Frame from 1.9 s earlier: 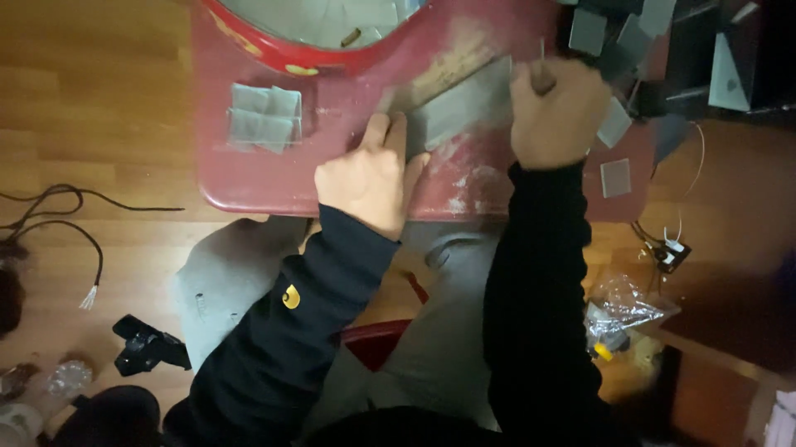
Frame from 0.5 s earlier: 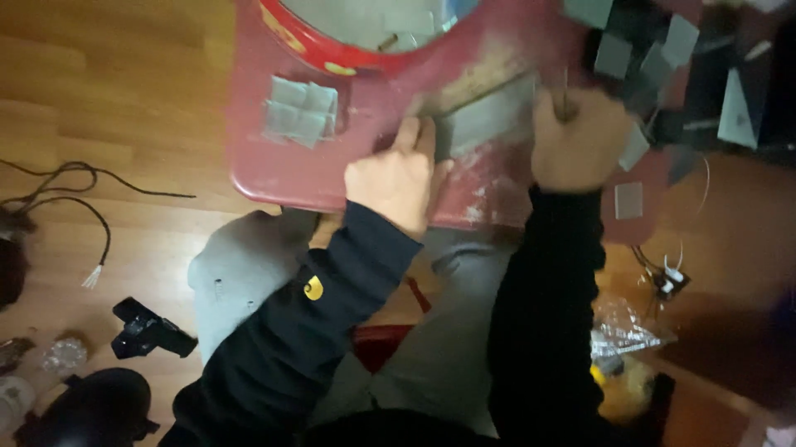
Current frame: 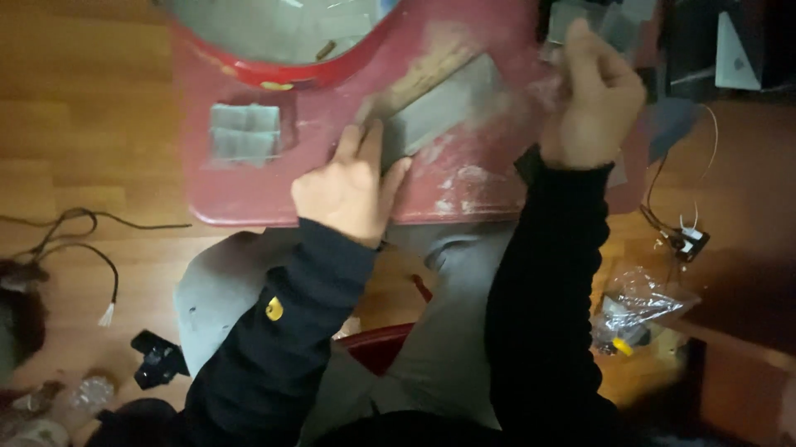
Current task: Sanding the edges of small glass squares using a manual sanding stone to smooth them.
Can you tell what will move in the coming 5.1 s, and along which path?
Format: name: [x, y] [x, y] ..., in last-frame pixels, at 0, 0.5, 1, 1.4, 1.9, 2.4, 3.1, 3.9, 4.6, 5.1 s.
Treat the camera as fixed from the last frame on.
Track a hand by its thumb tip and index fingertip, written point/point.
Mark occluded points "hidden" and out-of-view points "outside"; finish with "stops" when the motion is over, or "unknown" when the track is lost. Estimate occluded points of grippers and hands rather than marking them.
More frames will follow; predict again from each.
small clear glass square: [575, 25] [613, 58] [620, 93] [617, 91] [544, 62] [495, 69] [500, 63] [483, 67] stops
left hand: [397, 162]/[368, 121] [418, 165]/[394, 121] [423, 163]/[396, 124] [416, 165]/[394, 120] [418, 155]/[390, 114] [404, 164]/[377, 116] [405, 161]/[382, 113] [398, 164]/[371, 118] stops
right hand: [587, 38]/[575, 42] [616, 70]/[595, 59] [641, 83]/[622, 122] [625, 89]/[620, 119] [537, 66]/[545, 87] [494, 83]/[503, 92] [502, 75]/[505, 83] [482, 90]/[489, 91] [483, 80]/[489, 87] [478, 75]/[485, 84]

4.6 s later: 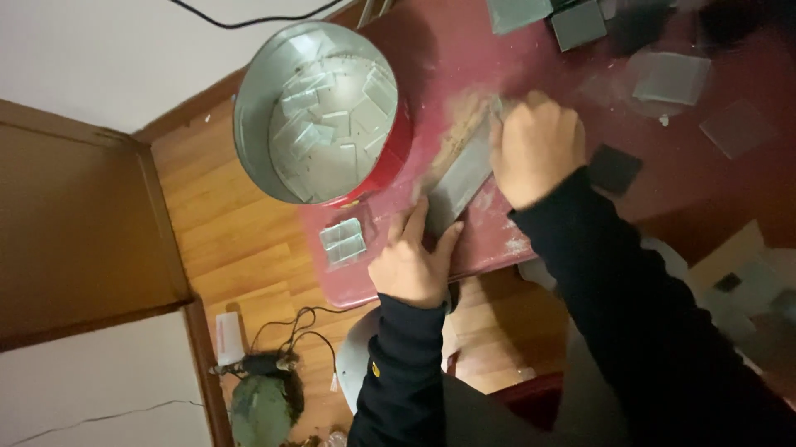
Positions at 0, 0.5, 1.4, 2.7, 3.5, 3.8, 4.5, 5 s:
small clear glass square: [498, 110] [492, 113] [526, 114] [492, 124] [493, 129] [497, 126] [502, 136] [499, 135]
left hand: [461, 228]/[424, 202] [459, 227]/[424, 200] [461, 227]/[427, 200] [474, 216]/[438, 190] [478, 216]/[441, 188] [481, 215]/[445, 187] stops
right hand: [502, 125]/[514, 125] [495, 125]/[507, 126] [513, 134]/[515, 124] [481, 137]/[490, 126] [486, 141]/[516, 145] [487, 140]/[500, 137] [492, 150]/[513, 146] [485, 152]/[504, 150]

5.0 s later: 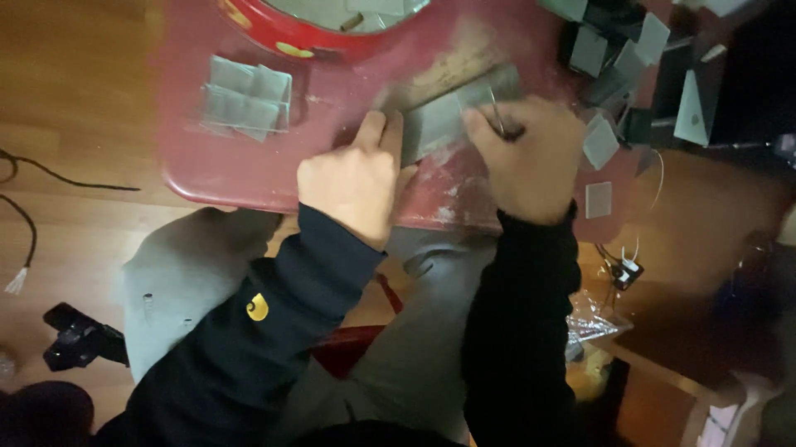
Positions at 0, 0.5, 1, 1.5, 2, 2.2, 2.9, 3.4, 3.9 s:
small clear glass square: [490, 109] [482, 99] [475, 93] [465, 93] [469, 103] [472, 111] [464, 98] [460, 108] [460, 109]
right hand: [467, 115]/[479, 126] [465, 107]/[470, 116] [460, 103]/[470, 108] [449, 103]/[459, 112] [450, 115]/[464, 116] [454, 129]/[464, 123] [443, 112]/[448, 114] [438, 121]/[444, 117] [438, 123]/[443, 124]

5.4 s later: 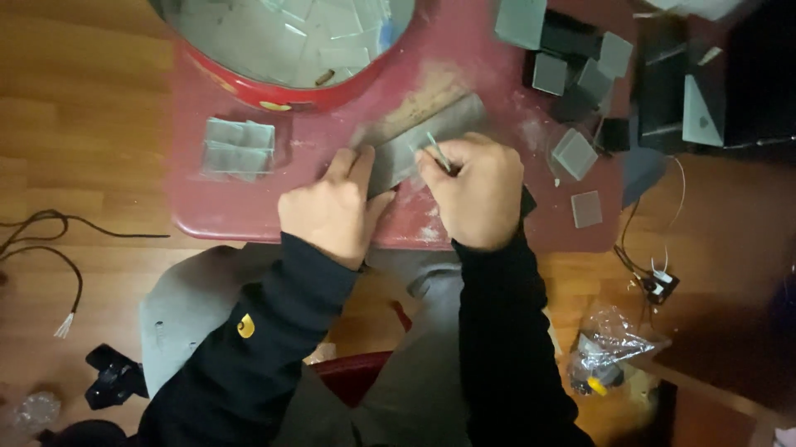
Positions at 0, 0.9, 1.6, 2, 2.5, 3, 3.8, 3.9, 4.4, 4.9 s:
small clear glass square: [435, 150] [428, 140] [434, 154] [432, 145] [430, 141] [435, 142] [428, 135] [438, 154] [435, 146] [433, 140]
right hand: [420, 160]/[426, 166] [407, 153]/[417, 159] [417, 157]/[423, 168] [415, 155]/[425, 167] [411, 153]/[424, 164] [417, 149]/[426, 162] [414, 143]/[429, 166] [424, 158]/[440, 182] [421, 153]/[437, 174] [418, 144]/[433, 173]

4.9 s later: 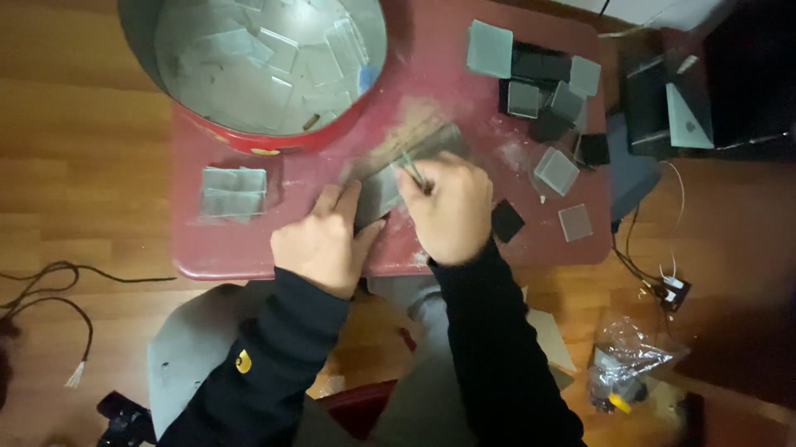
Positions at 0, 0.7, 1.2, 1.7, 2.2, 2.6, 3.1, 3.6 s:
small clear glass square: [410, 169] [409, 168] [413, 176] [410, 181] [411, 183] [407, 173] [410, 182] [408, 185]
right hand: [397, 174]/[414, 198] [398, 178]/[410, 192] [397, 181]/[409, 193] [400, 190]/[409, 200] [397, 180]/[412, 200] [396, 180]/[405, 188] [399, 184]/[410, 197] [400, 186]/[408, 197]

